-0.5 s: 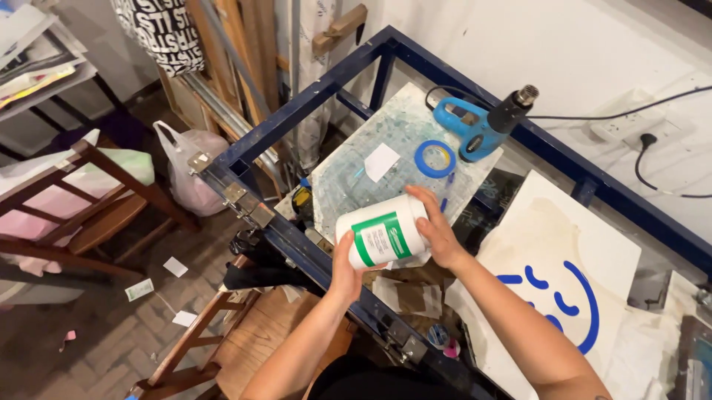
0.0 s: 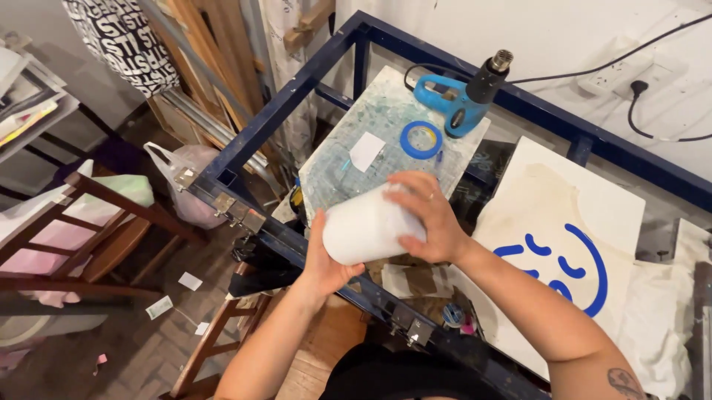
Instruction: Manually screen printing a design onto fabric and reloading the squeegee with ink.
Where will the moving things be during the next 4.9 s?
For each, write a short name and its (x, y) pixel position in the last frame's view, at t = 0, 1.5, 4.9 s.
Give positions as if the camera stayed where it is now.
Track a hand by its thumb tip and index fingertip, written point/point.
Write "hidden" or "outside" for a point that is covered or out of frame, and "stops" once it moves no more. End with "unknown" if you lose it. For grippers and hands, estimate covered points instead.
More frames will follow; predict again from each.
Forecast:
white plastic jar with green label: (373, 226) (325, 181) hidden
left hand: (324, 212)/(354, 210) (298, 224)/(303, 199) (434, 285)/(424, 283)
right hand: (401, 231)/(386, 186) (438, 133)/(395, 123) outside

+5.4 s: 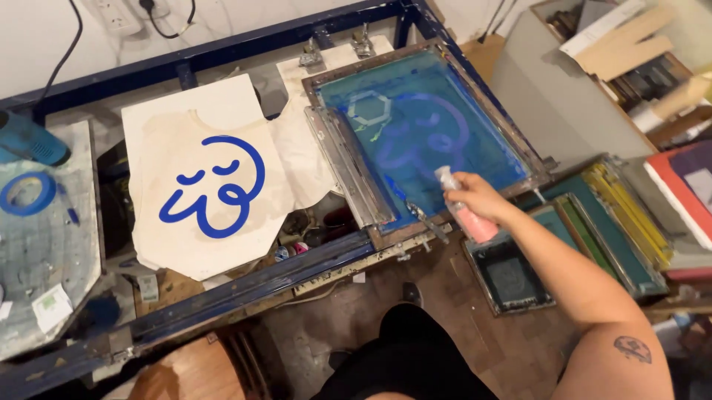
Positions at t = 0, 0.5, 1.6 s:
clear spray bottle with pink label: (467, 210) (470, 171) (399, 112)
right hand: (447, 199)/(442, 191) (446, 168)/(439, 163) (382, 101)/(385, 104)

